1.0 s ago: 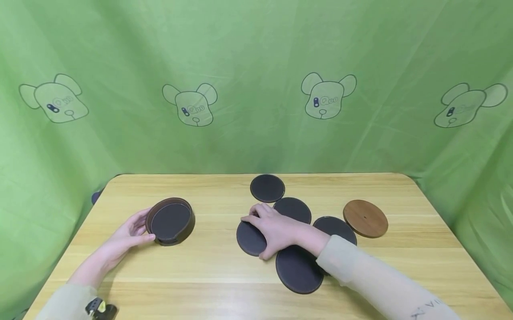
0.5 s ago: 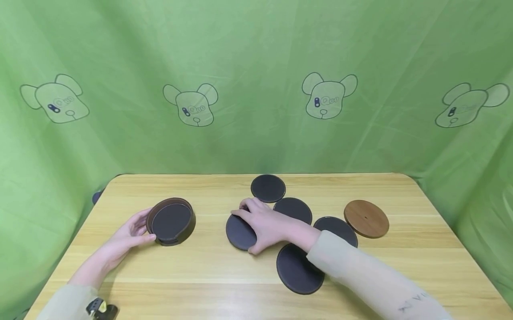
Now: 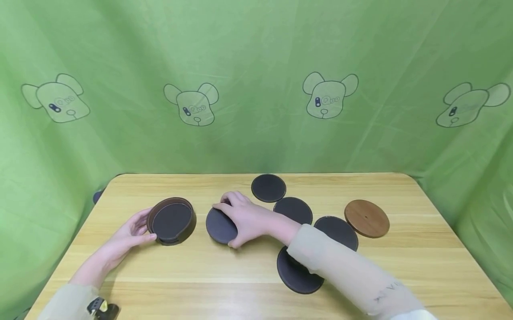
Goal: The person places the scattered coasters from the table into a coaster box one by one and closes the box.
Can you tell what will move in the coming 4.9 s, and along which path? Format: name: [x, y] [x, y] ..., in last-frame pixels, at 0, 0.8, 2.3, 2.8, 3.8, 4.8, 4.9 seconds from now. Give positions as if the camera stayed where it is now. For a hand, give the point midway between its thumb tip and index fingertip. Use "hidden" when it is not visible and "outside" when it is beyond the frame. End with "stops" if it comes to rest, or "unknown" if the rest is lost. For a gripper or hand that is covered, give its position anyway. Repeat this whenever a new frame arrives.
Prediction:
round black coaster: [224, 224] [196, 220] [173, 221] stops
right hand: [234, 222] [208, 218] [184, 219] [183, 219] [181, 217] [194, 208] [197, 207]

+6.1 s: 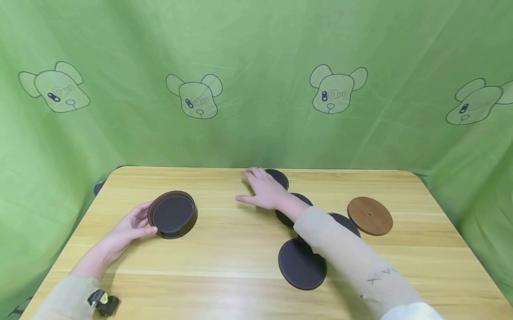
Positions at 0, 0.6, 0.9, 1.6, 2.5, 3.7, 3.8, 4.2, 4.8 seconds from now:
round black coaster: [274, 180] [274, 180] [270, 183] [270, 183] [270, 183] [246, 189] [242, 190] [224, 193] [203, 200]
right hand: [251, 184] [272, 182] [278, 182] [281, 182] [281, 182] [258, 187] [255, 188] [239, 192] [218, 198]

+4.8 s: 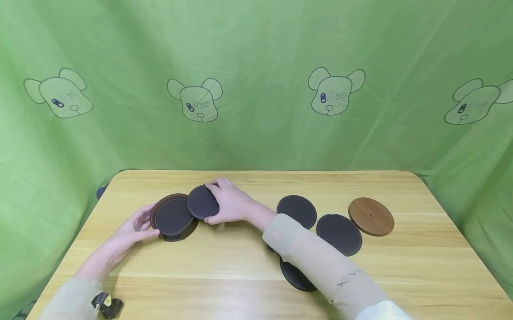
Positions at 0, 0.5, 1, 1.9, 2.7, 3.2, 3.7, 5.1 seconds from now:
round black coaster: [204, 202] [188, 209] [175, 214] stops
right hand: [219, 200] [204, 207] [192, 212] [187, 212] [192, 212] [203, 211] [221, 208] [282, 203]

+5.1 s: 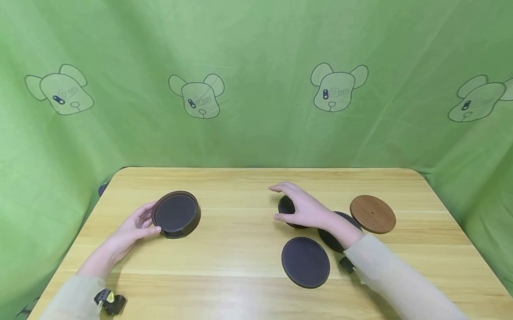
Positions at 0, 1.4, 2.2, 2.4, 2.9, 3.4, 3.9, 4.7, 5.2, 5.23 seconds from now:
round black coaster: [297, 211] [297, 211] [297, 210] [298, 209] [299, 210] [297, 210] [289, 208] [264, 203] [251, 202] [250, 201]
right hand: [284, 200] [307, 207] [306, 209] [307, 209] [308, 208] [307, 208] [299, 205] [276, 201] [262, 199] [262, 199]

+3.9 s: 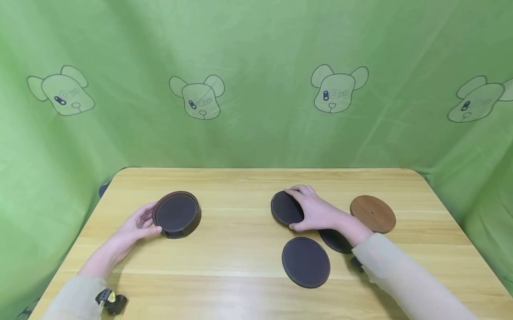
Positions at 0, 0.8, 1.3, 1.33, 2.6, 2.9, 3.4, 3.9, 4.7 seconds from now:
round black coaster: [289, 208] [265, 204] [252, 202] [251, 202] [219, 201] [212, 201] [194, 204] [179, 210] [173, 213]
right hand: [300, 206] [276, 201] [263, 200] [262, 200] [232, 200] [224, 200] [208, 202] [194, 209] [186, 211]

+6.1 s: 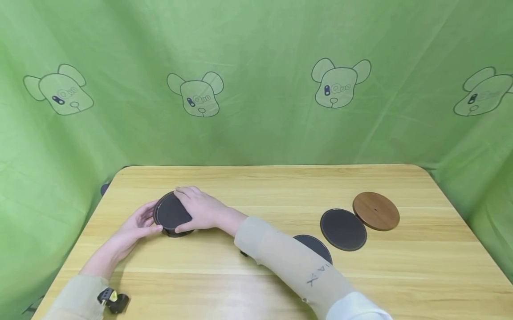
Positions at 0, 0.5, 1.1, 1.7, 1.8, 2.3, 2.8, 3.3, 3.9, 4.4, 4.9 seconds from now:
round black coaster: [309, 255] [309, 255] [309, 255] [309, 255] [309, 255] [309, 255] [309, 255] [309, 255] [309, 255] [312, 265] [311, 262]
right hand: [189, 209] [201, 214] [220, 220] [246, 224] [252, 224] [276, 230] [296, 242] [310, 249] [314, 254] stops

